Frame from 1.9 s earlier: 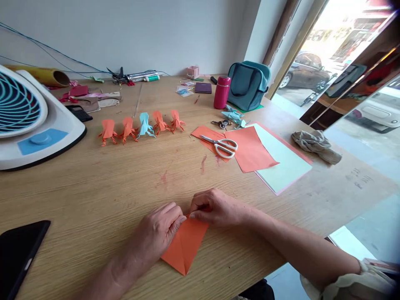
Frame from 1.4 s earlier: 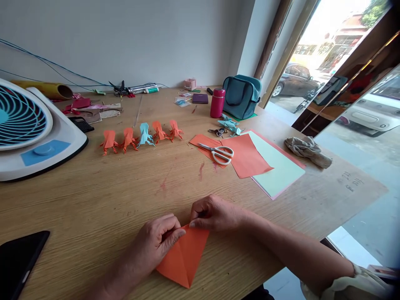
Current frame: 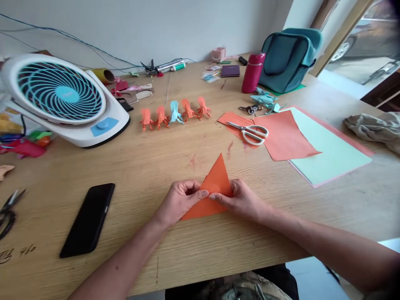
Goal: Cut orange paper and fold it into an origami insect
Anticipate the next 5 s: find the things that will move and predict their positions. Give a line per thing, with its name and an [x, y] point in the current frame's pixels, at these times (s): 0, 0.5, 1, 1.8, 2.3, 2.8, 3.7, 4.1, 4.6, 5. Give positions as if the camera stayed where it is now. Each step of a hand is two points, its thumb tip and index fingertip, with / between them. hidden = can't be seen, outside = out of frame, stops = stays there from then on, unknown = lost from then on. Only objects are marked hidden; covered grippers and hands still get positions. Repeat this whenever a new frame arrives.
folded orange paper: [212, 194] [208, 206] [208, 208] [198, 216] [202, 217] [211, 208] [209, 209] [211, 205] [212, 206] [208, 207]
left hand: [211, 192]/[203, 198] [208, 199]/[194, 205] [207, 201]/[192, 206] [199, 206]/[186, 209] [202, 203]/[204, 202] [201, 195]/[207, 191] [219, 231]/[215, 194] [218, 230]/[214, 194] [216, 228]/[213, 195] [202, 225]/[195, 190]
right hand: [208, 198]/[222, 201] [213, 186]/[217, 191] [209, 194]/[214, 198] [212, 197]/[212, 194] [216, 202]/[208, 198] [221, 191]/[216, 189] [216, 231]/[212, 193] [221, 213]/[224, 182] [213, 228]/[212, 191] [219, 222]/[215, 193]

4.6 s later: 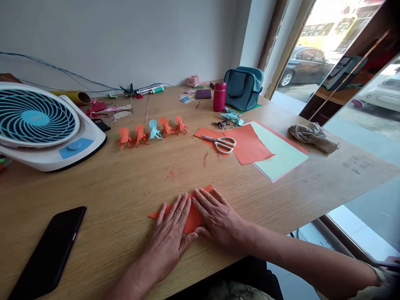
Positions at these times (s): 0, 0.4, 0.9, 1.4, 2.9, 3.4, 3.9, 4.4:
folded orange paper: [191, 213] [188, 214] [197, 208] [198, 209] [195, 201] stops
left hand: [197, 235]/[191, 201] [182, 234]/[174, 200] [184, 215]/[188, 200] [181, 212]/[191, 202] [193, 217]/[192, 198] [197, 222]/[195, 200] [198, 223]/[196, 200] [189, 209]/[190, 194]
right hand: [192, 234]/[190, 199] [198, 228]/[194, 201] [207, 199]/[205, 181] [209, 182]/[208, 178] [208, 189]/[198, 183] [200, 192]/[200, 186] [203, 187]/[200, 180] [204, 190]/[199, 182]

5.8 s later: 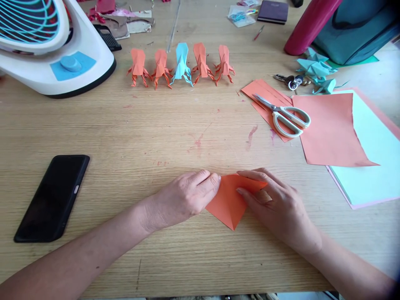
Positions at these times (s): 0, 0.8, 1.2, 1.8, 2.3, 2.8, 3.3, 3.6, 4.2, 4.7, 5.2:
left hand: [209, 186]/[220, 181] [215, 193]/[220, 182] [219, 201]/[221, 182] [215, 197]/[227, 190] [212, 199]/[224, 196] [212, 205]/[223, 204] [212, 216]/[232, 212] [211, 218]/[231, 213] [215, 224]/[234, 213] stops
right hand: [245, 187]/[238, 176] [248, 203]/[231, 195] [253, 207]/[232, 200] [256, 208]/[230, 203] [255, 209]/[229, 206] [254, 211]/[230, 206] [254, 212]/[232, 201] [254, 212]/[232, 203] [254, 210]/[231, 200] [249, 203]/[229, 189] [249, 202]/[227, 186]

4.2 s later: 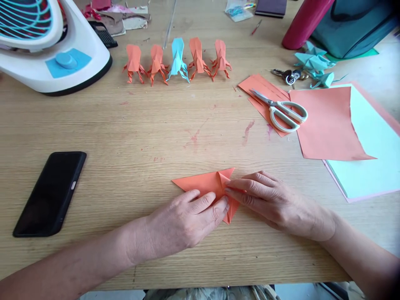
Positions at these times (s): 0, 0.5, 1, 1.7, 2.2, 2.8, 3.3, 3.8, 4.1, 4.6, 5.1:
folded orange paper: [219, 189] [220, 189] [220, 189] [219, 191] [219, 191] [220, 191] [222, 190] [222, 191] [225, 193] stops
left hand: [210, 218]/[229, 208] [209, 214]/[229, 208] [210, 216]/[230, 209] [210, 216]/[229, 209] [212, 216]/[229, 208] [209, 213]/[228, 208] [212, 218]/[230, 214] [223, 205]/[230, 207] [229, 200]/[226, 187] [227, 197]/[226, 187] [226, 198]/[224, 189]
right hand: [249, 204]/[226, 194] [245, 197]/[224, 183] [244, 196]/[222, 180] [237, 198]/[220, 179] [236, 196]/[218, 178] [237, 193]/[220, 178] [237, 194]/[221, 178] [235, 194]/[218, 179] [233, 194]/[217, 181] [250, 190]/[233, 181] [240, 193]/[224, 182]

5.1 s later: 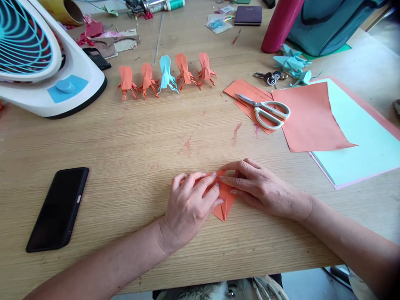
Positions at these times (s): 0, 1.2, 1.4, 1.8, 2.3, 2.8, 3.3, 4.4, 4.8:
folded orange paper: [222, 193] [220, 190] [220, 191] [221, 190] [221, 192] [214, 195] [215, 195] [214, 194] [216, 196]
left hand: [221, 197]/[218, 189] [224, 198]/[224, 185] [223, 196]/[225, 185] [225, 203]/[226, 188] [227, 213]/[227, 188] [219, 224]/[221, 184] [218, 186]/[209, 170] [205, 177]/[202, 180] [199, 178]/[201, 185]
right hand: [232, 191]/[216, 182] [251, 199]/[229, 191] [254, 200]/[232, 193] [258, 201]/[239, 193] [254, 197]/[237, 193] [230, 188]/[221, 186] [229, 192]/[224, 192] [231, 191]/[226, 195] [232, 191]/[223, 194]

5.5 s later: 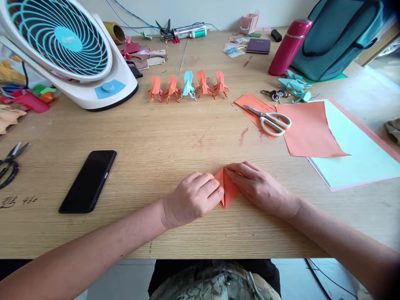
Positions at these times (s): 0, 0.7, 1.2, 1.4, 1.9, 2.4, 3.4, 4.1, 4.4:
left hand: [218, 190]/[221, 191] [220, 195]/[224, 195] [221, 197]/[223, 198] [219, 197]/[224, 196] [220, 198]/[221, 200] stops
right hand: [236, 181]/[224, 177] [236, 180]/[225, 175] [237, 179]/[225, 174] [237, 181]/[227, 178] [237, 190]/[230, 187] [243, 200]/[229, 195] [248, 213]/[232, 204] [248, 215]/[230, 204] [248, 217]/[228, 207]

